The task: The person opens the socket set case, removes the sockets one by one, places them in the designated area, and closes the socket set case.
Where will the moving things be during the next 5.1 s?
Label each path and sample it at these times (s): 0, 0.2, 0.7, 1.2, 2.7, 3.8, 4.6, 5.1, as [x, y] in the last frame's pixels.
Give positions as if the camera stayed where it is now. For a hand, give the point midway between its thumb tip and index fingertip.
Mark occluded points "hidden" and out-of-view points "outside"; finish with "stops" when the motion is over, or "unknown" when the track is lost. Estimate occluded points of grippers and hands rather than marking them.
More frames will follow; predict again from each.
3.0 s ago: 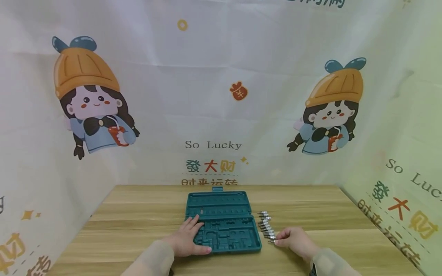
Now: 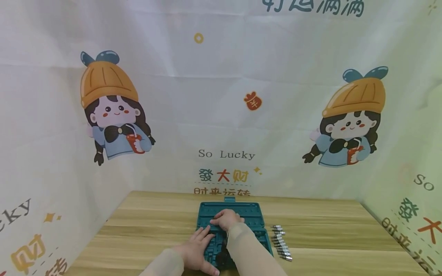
small silver bit socket: hidden hidden hidden [213, 218] [221, 212] [280, 236] [287, 260] [288, 260]
right hand: [209, 214] [209, 214] [208, 214] [209, 213] [215, 208] [272, 231] [280, 252] [283, 254]

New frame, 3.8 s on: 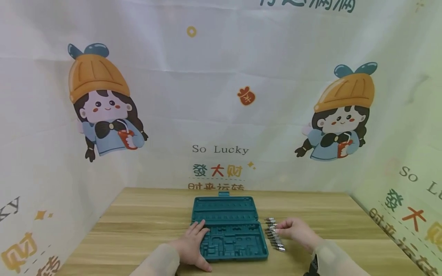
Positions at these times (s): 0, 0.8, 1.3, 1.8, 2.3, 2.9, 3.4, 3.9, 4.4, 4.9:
small silver bit socket: [274, 228] [280, 251] stops
right hand: [266, 224] [273, 244] [276, 245] [259, 210] [246, 202] [246, 192] [247, 188] [248, 187] [249, 186] [251, 194]

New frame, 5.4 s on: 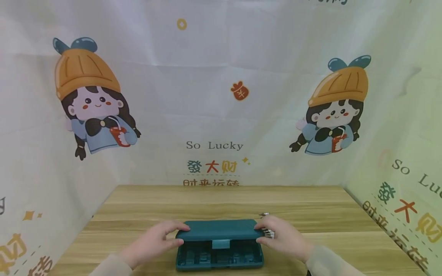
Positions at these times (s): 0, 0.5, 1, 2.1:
left hand: [187, 228] [213, 256] [217, 247] [213, 243]
right hand: [246, 228] [233, 250] [217, 248] [219, 243]

